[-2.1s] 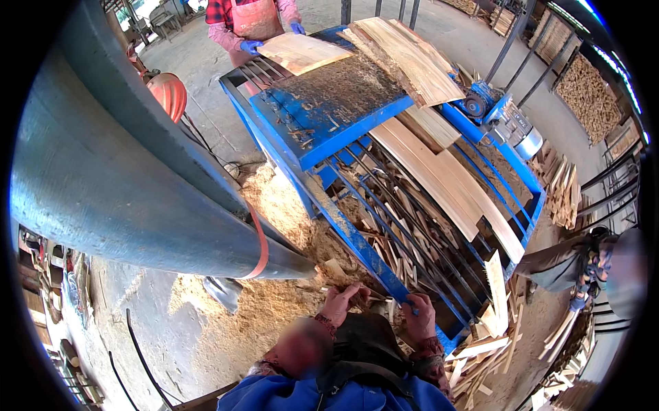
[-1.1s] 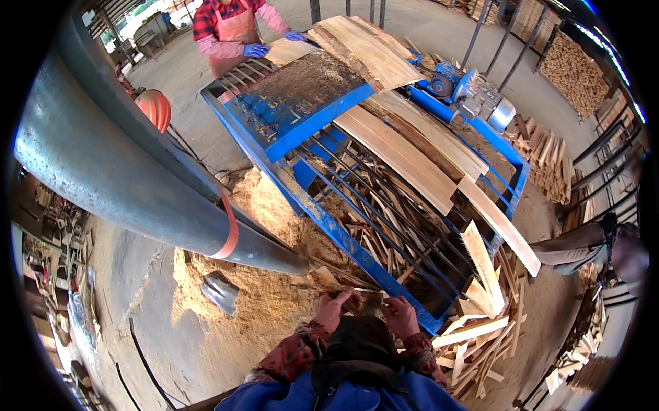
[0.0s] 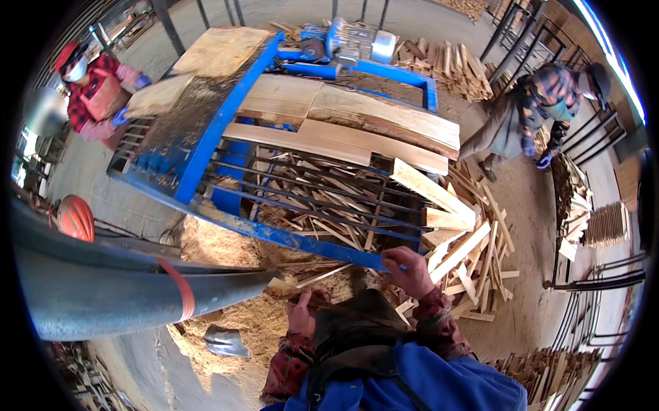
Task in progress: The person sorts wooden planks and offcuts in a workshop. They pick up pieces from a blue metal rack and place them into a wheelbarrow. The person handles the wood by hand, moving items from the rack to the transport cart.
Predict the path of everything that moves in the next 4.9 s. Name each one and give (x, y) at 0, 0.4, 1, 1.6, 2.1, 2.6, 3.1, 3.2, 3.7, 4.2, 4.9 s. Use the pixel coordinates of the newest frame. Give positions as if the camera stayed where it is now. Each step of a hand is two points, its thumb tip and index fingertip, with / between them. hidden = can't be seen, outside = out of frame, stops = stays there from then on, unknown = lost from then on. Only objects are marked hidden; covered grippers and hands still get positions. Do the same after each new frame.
rough bark-edged offcut: (319, 299) (350, 288) (355, 268) (358, 237) hidden hidden hidden hidden hidden hidden hidden
wide pale plank with bark edge: (386, 115) (386, 115) (406, 126) (422, 111) (315, 245) (316, 268) (313, 278) (317, 272) (333, 245) (329, 240) (303, 243)
long narrow pale wood strip: hidden hidden hidden hidden hidden hidden (498, 186) (503, 191) (508, 222) (418, 191) (304, 245)
left hand: (307, 291)/(314, 288) (326, 272)/(330, 271) (339, 255)/(342, 255) (348, 224)/(352, 218) (325, 230)/(328, 218) (314, 239)/(322, 230) (309, 248)/(319, 240) (315, 242)/(326, 234) (337, 228)/(343, 221) (327, 227)/(333, 219) (270, 243)/(290, 227)
right hand: (387, 263)/(387, 256) (447, 126)/(453, 123) (434, 124)/(442, 122) (482, 137)/(478, 139) (419, 220)/(419, 219) (490, 169)/(498, 149) (523, 192)/(524, 187) (540, 200)/(544, 194) (555, 285)/(558, 279) (492, 277)/(496, 266) (412, 289)/(413, 276)

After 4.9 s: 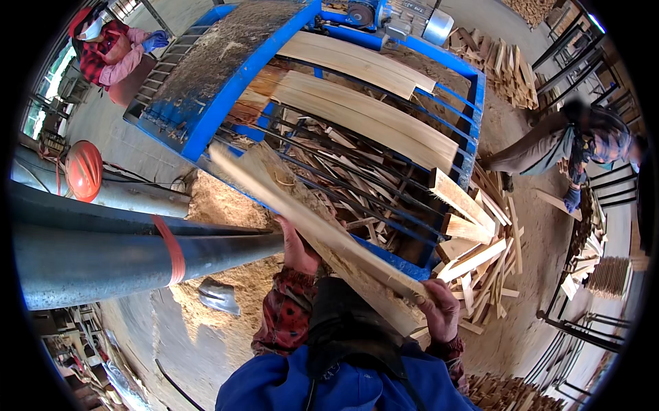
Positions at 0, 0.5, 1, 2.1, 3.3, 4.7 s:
wide pale plank with bark edge: (314, 218) (305, 223) (286, 232) (292, 227) hidden hidden
long narrow pale wood strip: (314, 226) (296, 231) (281, 241) (283, 237) hidden hidden
dark rough bark slab: hidden (301, 79) (301, 79) (318, 73) (275, 229) (240, 256)
reddish-brown edge offcut: (239, 115) (239, 115) (239, 115) (239, 115) (239, 115) (276, 160)
left hand: (277, 217)/(303, 202) (268, 234)/(311, 215) (286, 247)/(305, 235) (295, 240)/(301, 229) (295, 243)/(309, 230) (286, 253)/(300, 243)
right hand: (416, 300)/(421, 286) (387, 311)/(392, 283) (360, 311)/(366, 278) (364, 97)/(378, 98) (374, 291)/(374, 268) (377, 198)/(384, 183)

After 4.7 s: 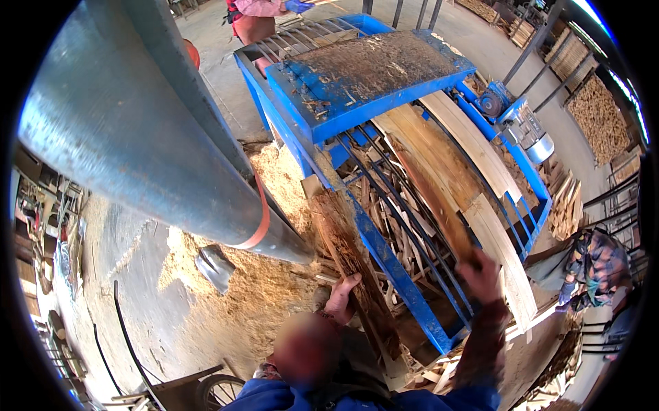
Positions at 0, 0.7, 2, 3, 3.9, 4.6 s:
dark rough bark slab: (350, 262) (351, 316) (194, 409) hidden hidden hidden
reddish-brown edge offcut: (435, 200) (373, 316) (199, 396) hidden hidden hidden
left hand: (356, 275)/(367, 272) (363, 319)/(375, 311) (195, 405)/(199, 397) outside (251, 364)/(253, 364) (285, 339)/(287, 341)
right hand: (459, 266)/(466, 257) (394, 382)/(406, 360) outside/(225, 394) (265, 379)/(266, 371) (306, 369)/(311, 362) (336, 342)/(341, 337)

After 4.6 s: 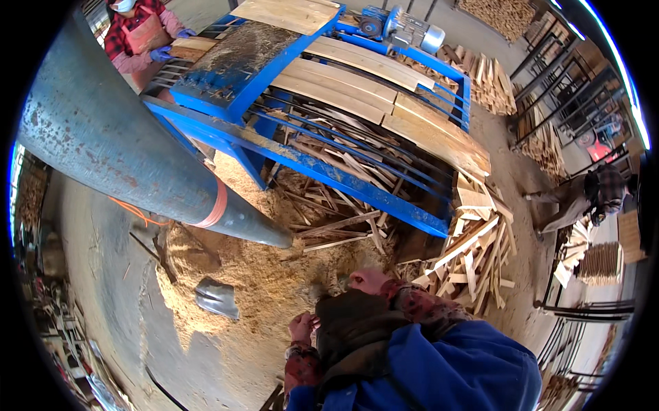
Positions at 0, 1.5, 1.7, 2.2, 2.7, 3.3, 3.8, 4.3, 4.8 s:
orange-brown bark slab: hidden hidden hidden (378, 60) (378, 60) (378, 60) (378, 60) (378, 60) (458, 116)
left hand: (308, 313)/(311, 314) (329, 279)/(330, 283) (332, 282)/(332, 285) (337, 281)/(336, 282) (341, 273)/(341, 275) (330, 267)/(331, 270) (307, 270)/(310, 274) (317, 268)/(318, 271) (328, 257)/(327, 262)
right hand: (350, 285)/(352, 279) (368, 268)/(372, 265) (368, 267)/(371, 265) (373, 257)/(371, 251) (378, 254)/(376, 250) (366, 259)/(366, 255) (346, 262)/(348, 258) (371, 234)/(370, 226) (501, 151)/(504, 153)

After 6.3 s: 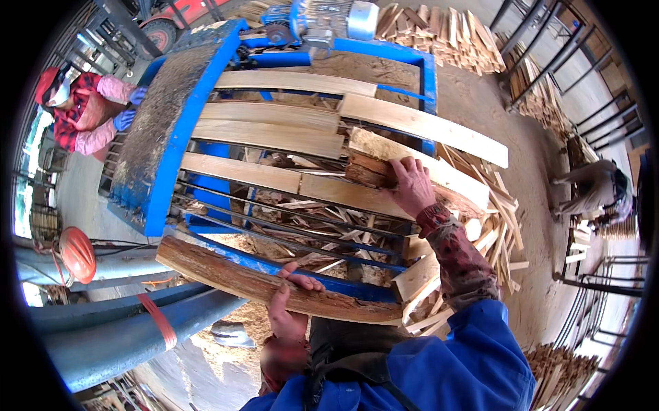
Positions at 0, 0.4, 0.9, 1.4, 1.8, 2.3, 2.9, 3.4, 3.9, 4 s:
orange-brown bark slab: (273, 287) (243, 297) (222, 282) (220, 280) (224, 281) (244, 294) (230, 306) (228, 306) (231, 303) (231, 301)
dark reddish bark strip: (412, 185) (393, 171) (294, 210) (213, 272) (203, 277) (216, 297) (227, 303) (225, 300) (229, 294) (225, 292)
flat pale wood slat: (268, 132) (268, 132) (268, 132) (268, 132) (268, 132) (268, 132) (268, 132) (268, 132) (297, 156) (294, 155)
left hand: (282, 283)/(293, 263) (276, 296)/(275, 278) (287, 298)/(283, 274) (313, 313)/(296, 280) (316, 312)/(307, 289) (322, 314)/(318, 297) (297, 314)/(294, 302) (293, 311)/(287, 299) stops
right hand: (386, 192)/(393, 166) (401, 178)/(410, 151) (292, 231)/(295, 190) (189, 278)/(191, 256) (183, 265)/(188, 245) (201, 294)/(200, 253) (285, 263)/(283, 243) (316, 194)/(320, 180) (288, 150)/(287, 139) (269, 148)/(267, 140)

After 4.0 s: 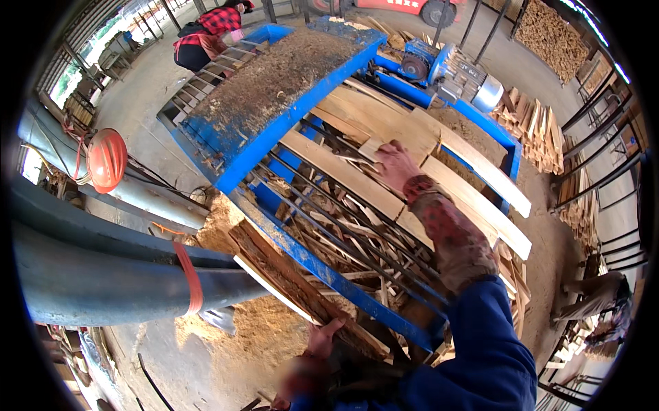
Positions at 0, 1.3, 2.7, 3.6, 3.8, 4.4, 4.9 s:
orange-brown bark slab: (288, 295) (285, 291) (285, 277) (290, 287) (296, 284) (304, 274) (298, 278)
dark reddish bark strip: (299, 286) (300, 280) (297, 272) (299, 272) (305, 268) (316, 276) hidden
thin tapered tan wood strip: (383, 98) (383, 98) (384, 97) (411, 101) (445, 113) (422, 211) (315, 299)
left hand: (341, 323)/(340, 309) (339, 318)/(334, 305) (346, 310)/(342, 300) (344, 308)/(342, 298) (344, 306)/(342, 296) (338, 298)/(342, 290) (328, 312)/(338, 309)
right hand: (377, 166)/(378, 158) (418, 200)/(424, 193) (394, 108)/(402, 110) (454, 131)/(464, 134) (497, 150)/(503, 154) (478, 285)/(477, 283) (368, 365)/(369, 367)

